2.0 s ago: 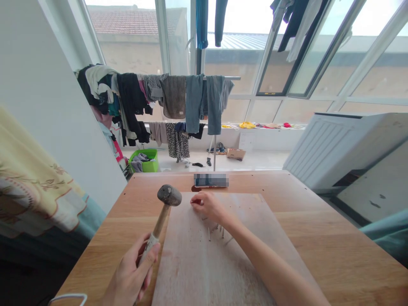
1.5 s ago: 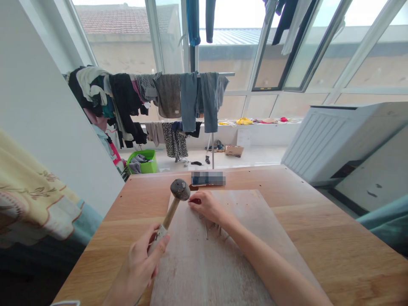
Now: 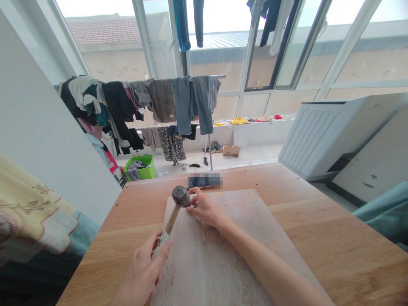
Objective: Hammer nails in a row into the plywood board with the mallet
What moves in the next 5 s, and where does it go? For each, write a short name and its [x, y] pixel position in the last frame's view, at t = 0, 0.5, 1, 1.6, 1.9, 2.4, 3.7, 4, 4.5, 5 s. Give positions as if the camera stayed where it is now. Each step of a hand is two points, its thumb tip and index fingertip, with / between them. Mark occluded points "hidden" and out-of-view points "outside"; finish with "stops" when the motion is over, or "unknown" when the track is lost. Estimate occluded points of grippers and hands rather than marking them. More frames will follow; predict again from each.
metal nail: hidden hidden [200, 220] [194, 203] stops
metal nail: hidden hidden hidden hidden hidden hidden [204, 217] [201, 199] [199, 203] [199, 205]
right hand: [184, 205]/[184, 197] [183, 204]/[184, 196] [205, 220]/[194, 213] [189, 207]/[187, 199] [189, 206]/[187, 198] [194, 208]/[190, 193] [208, 222]/[202, 222] [197, 202]/[195, 196] [196, 205]/[194, 199] [201, 206]/[196, 195]

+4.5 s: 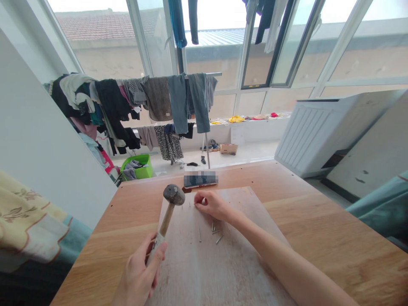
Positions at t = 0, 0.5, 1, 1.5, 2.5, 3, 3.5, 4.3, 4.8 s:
wooden-handled mallet: [167, 218] [175, 214] [183, 215] [184, 217] [173, 216] [173, 217] [175, 218] [189, 212] [190, 212]
metal nail: hidden hidden hidden hidden [209, 217] [203, 203] stops
left hand: [164, 241]/[161, 236] [174, 238]/[168, 231] [183, 236]/[176, 232] [181, 238]/[177, 233] [168, 237]/[165, 231] [169, 239]/[166, 233] [171, 241]/[167, 234] [188, 234]/[182, 229] [191, 235]/[185, 231]
right hand: [192, 205]/[191, 199] [197, 206]/[192, 195] [198, 206]/[191, 195] [198, 206]/[192, 193] [212, 221]/[209, 221] [198, 203]/[197, 196] [198, 205]/[196, 197] [206, 205]/[200, 196] [205, 205]/[199, 196]

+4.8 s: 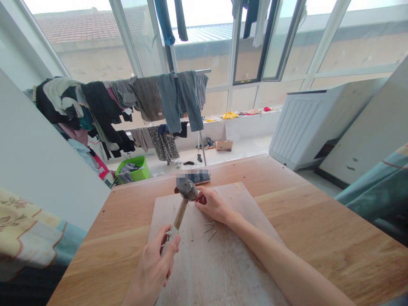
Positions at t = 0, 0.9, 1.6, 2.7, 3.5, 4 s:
wooden-handled mallet: [181, 212] [183, 217] [173, 217] [176, 219] [193, 210] [193, 211]
metal nail: [210, 224] [210, 224] [208, 199] [203, 201] stops
left hand: [182, 235]/[178, 232] [181, 238]/[176, 232] [172, 242]/[168, 234] [173, 244]/[169, 236] [193, 230]/[187, 226] [193, 230]/[188, 227]
right hand: [198, 204]/[192, 195] [203, 204]/[195, 192] [213, 207]/[205, 203] [206, 201]/[200, 192] [204, 202]/[199, 189] [204, 202]/[200, 185]

